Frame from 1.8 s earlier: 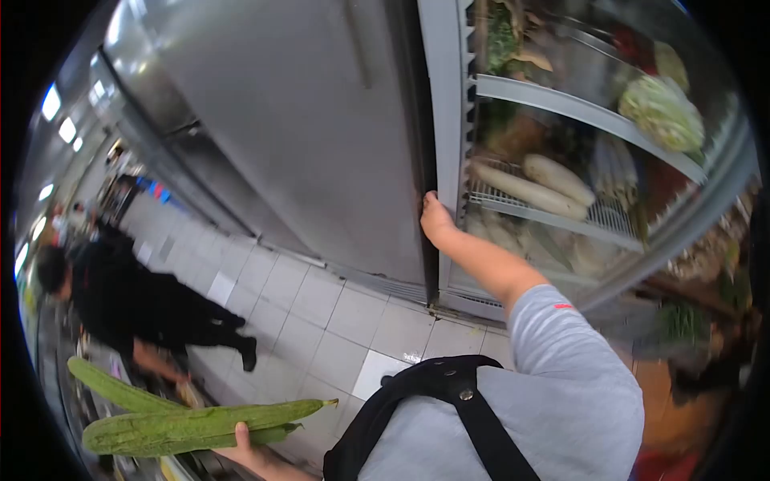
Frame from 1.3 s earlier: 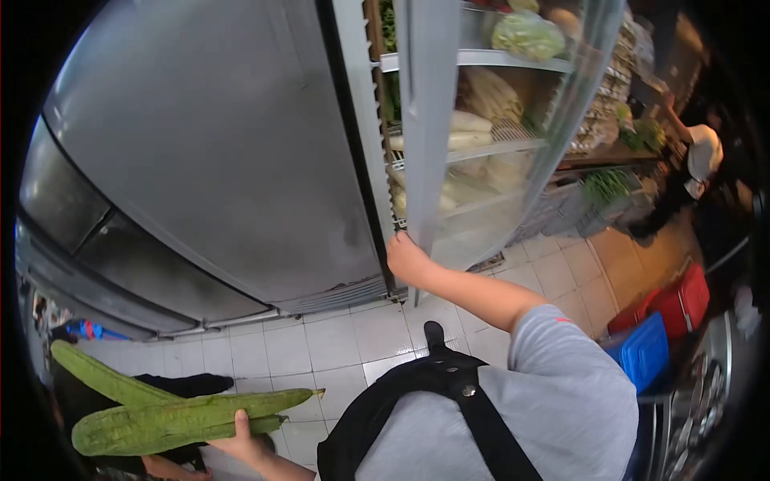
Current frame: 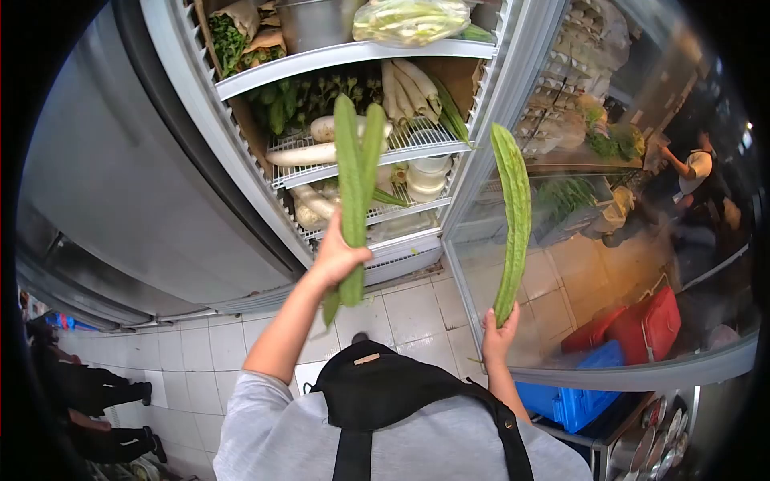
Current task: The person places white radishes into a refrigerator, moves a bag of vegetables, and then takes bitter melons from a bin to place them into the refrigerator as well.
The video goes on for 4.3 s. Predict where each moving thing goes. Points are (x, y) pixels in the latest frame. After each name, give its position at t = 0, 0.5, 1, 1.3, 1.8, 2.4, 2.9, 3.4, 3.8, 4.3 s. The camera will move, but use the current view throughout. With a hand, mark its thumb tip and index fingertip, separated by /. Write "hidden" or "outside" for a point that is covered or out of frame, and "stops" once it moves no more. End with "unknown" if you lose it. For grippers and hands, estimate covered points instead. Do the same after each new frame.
long curved ridged gourd: (516, 216) (494, 188) (482, 168) (483, 169) (494, 180) (506, 186) (518, 181) (523, 160) (494, 144) (449, 153)
straight ridged green gourd: (367, 168) (336, 111) (342, 103) (350, 91) (355, 88) stops
dark green ridged gourd: (350, 198) (322, 106) (328, 100) (340, 90) (357, 98) stops
left hand: (371, 253)/(343, 201) (308, 153)/(307, 111) (315, 147)/(308, 105) (331, 119)/(330, 82) (379, 106)/(378, 90) (456, 121)/(469, 121) (451, 123)/(458, 123) (441, 98)/(456, 92) (442, 96)/(457, 91) (438, 89)/(456, 84)
right hand: (489, 311)/(505, 299) (485, 268)/(500, 261) (482, 240)/(497, 233) (485, 240)/(498, 232) (499, 247)/(512, 238) (517, 261)/(519, 246) (518, 262)/(525, 246) (531, 235)/(537, 223) (488, 172)/(488, 173) (439, 119)/(444, 123)

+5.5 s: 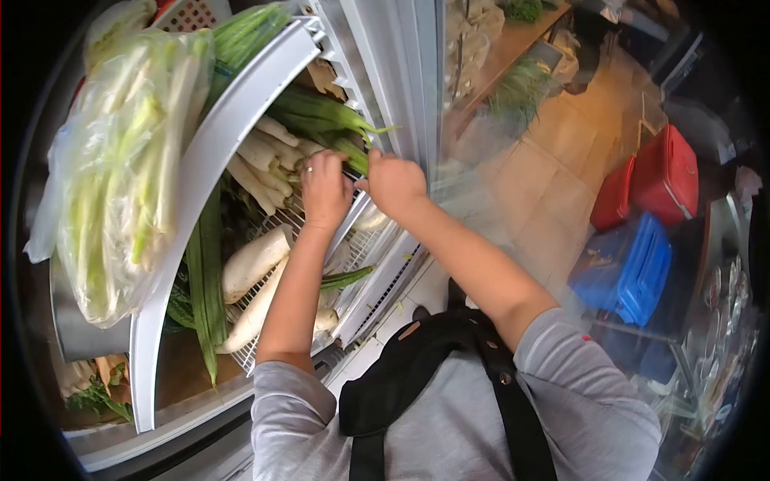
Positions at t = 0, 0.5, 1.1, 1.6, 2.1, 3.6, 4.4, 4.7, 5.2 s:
glass refrigerator door: (577, 192) (577, 192) (577, 192) (577, 192) (607, 226) (546, 399) stops
long curved ridged gourd: (337, 144) (321, 134) (334, 146) (335, 156) stops
straight ridged green gourd: (199, 289) (199, 289) (199, 289) (199, 289) hidden (198, 246) (315, 281) (399, 248) (457, 377)
small green gourd tip: hidden (361, 169) (423, 227) (510, 364) outside hidden hidden hidden hidden
left hand: (336, 178)/(337, 149) (361, 161)/(358, 156) (364, 173)/(350, 136) (379, 171)/(351, 142) (489, 303)/(485, 272) (202, 272)/(190, 270) (373, 312)/(360, 297) (483, 316)/(435, 282) (525, 367)/(531, 362)
right hand: (360, 188)/(378, 165) (367, 186)/(372, 170) (413, 241)/(420, 215) (503, 374)/(516, 357) outside (535, 346)/(535, 333) (386, 374)/(379, 350) (476, 326)/(484, 318) (552, 377)/(554, 373)

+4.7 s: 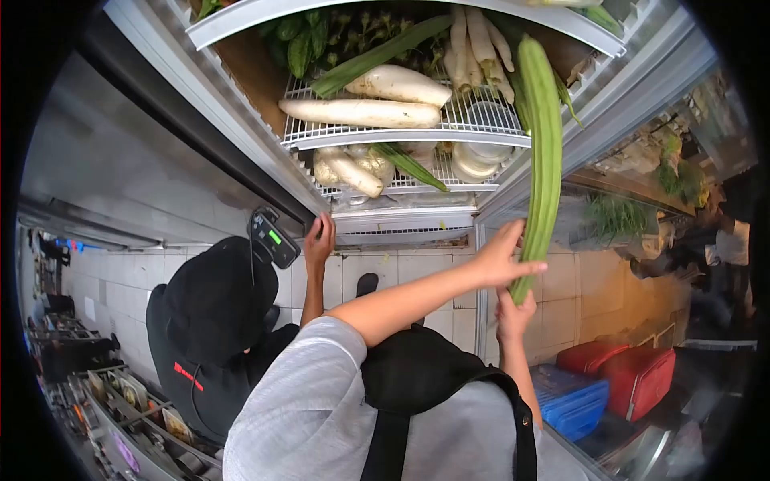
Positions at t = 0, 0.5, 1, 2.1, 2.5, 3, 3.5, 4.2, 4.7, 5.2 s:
straight ridged green gourd: (544, 168) (468, 302) (440, 413) (439, 466) outside (474, 476) (508, 417) (562, 332) (581, 178) (542, 98)
green gourds with thin stems: (544, 70) (544, 70) (544, 70) (544, 70) (544, 70) (544, 70) (544, 70) (544, 70) (549, 83) (529, 62)
small green gourd tip: hidden hidden (475, 450) outside outside hidden hidden hidden hidden hidden
left hand: (542, 265)/(526, 217) (501, 355)/(510, 353) (463, 441)/(471, 436) (479, 461)/(494, 453) (482, 466)/(507, 451) outside (517, 451)/(529, 452) (565, 191)/(557, 175) (554, 57)/(554, 65) (540, 45)/(534, 49)
right hand: (500, 286)/(509, 287) (509, 384)/(517, 379) (468, 448)/(476, 446) outside outside outside (540, 421)/(517, 397) (540, 375)/(552, 329) (554, 245)/(566, 204) (536, 121)/(539, 100)

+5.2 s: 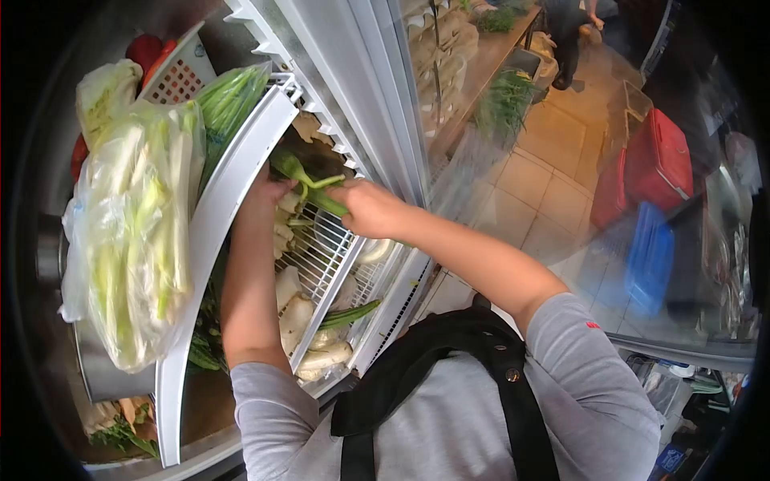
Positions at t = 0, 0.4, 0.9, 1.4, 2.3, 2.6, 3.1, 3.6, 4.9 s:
straight ridged green gourd: (327, 202) (322, 196) (316, 189) (325, 190) hidden hidden hidden hidden hidden
dark green ridged gourd: (227, 327) (227, 327) (227, 327) (227, 327) (229, 330) (232, 334) (271, 243) (259, 157) (249, 267)
green gourds with thin stems: (289, 166) (294, 172) (325, 163) (317, 169) (317, 169) (317, 169) hidden hidden hidden
slender ridged green gourd: (349, 315) (349, 315) (349, 315) (349, 315) (349, 315) (349, 315) (349, 315) (349, 315) (337, 340)
left hand: (274, 140)/(277, 145) (276, 145)/(277, 147) (309, 145)/(294, 151) (338, 211)/(312, 184) (240, 333)/(219, 338) (251, 344)/(234, 340) (343, 334)/(297, 304) (340, 389)/(321, 382) (378, 407)/(369, 401)
right hand: (352, 216)/(331, 192) (313, 188)/(305, 180) (336, 202)/(333, 186) (356, 192)/(344, 165) (277, 324)/(267, 319) (279, 341)/(266, 327) (296, 229)/(282, 194) (280, 128)/(265, 122) (359, 357)/(354, 342)

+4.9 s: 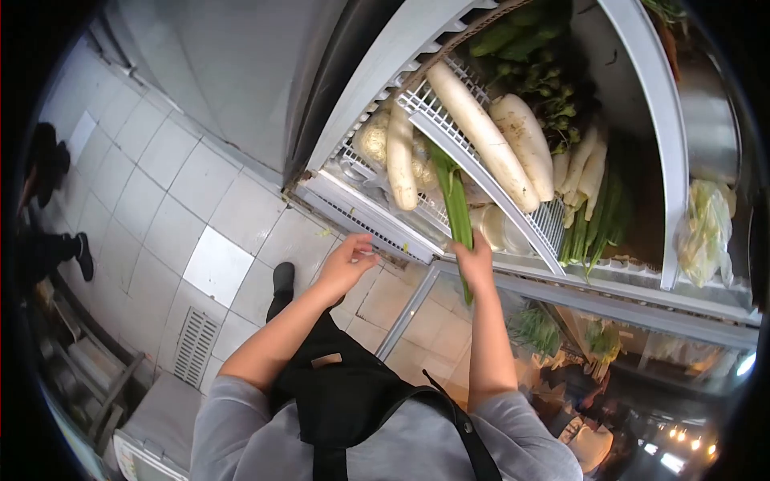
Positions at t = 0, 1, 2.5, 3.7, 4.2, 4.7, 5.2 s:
slender ridged green gourd: (456, 210) (632, 241) (629, 216) (621, 213) (600, 228) (601, 226) (625, 206)
slim white radish: (401, 156) (398, 157) (399, 160) (397, 158) (396, 161) (396, 162) (402, 182)
left hand: (376, 259)/(369, 239) (409, 182)/(380, 151) (415, 188)/(383, 152) (407, 181)/(382, 144) (404, 180)/(383, 143) (406, 180)/(383, 143) (415, 198)/(386, 163)
right hand: (453, 243)/(461, 235) (627, 253)/(640, 245) (617, 227)/(639, 219) (609, 239)/(629, 226) (604, 203)/(609, 189) (593, 192)/(609, 171) (578, 216)/(584, 202)

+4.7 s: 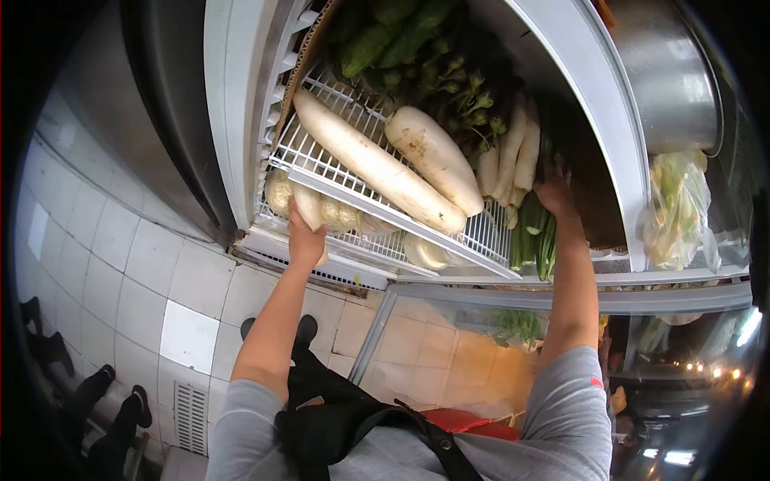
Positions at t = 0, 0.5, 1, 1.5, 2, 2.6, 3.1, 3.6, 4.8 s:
slim white radish: (309, 210) (313, 236) (330, 298) (503, 247) (516, 168) stops
short ridged green gourd: hidden hidden hidden hidden hidden hidden (372, 271) (411, 315) (557, 206)
left hand: (323, 226)/(289, 196) (325, 254)/(291, 220) (364, 377)/(358, 341) (437, 346)/(437, 300) (380, 239)/(370, 221) (384, 211)/(372, 198) (369, 343)/(353, 319) (315, 358)/(315, 335) (305, 327)/(295, 307)
right hand: (533, 183)/(547, 154) (508, 232)/(513, 214) (364, 387)/(365, 347) (452, 336)/(498, 307) (528, 153)/(545, 136) (543, 169)/(558, 159) (361, 274)/(372, 261) (407, 380)/(423, 361) (568, 172)/(574, 161)

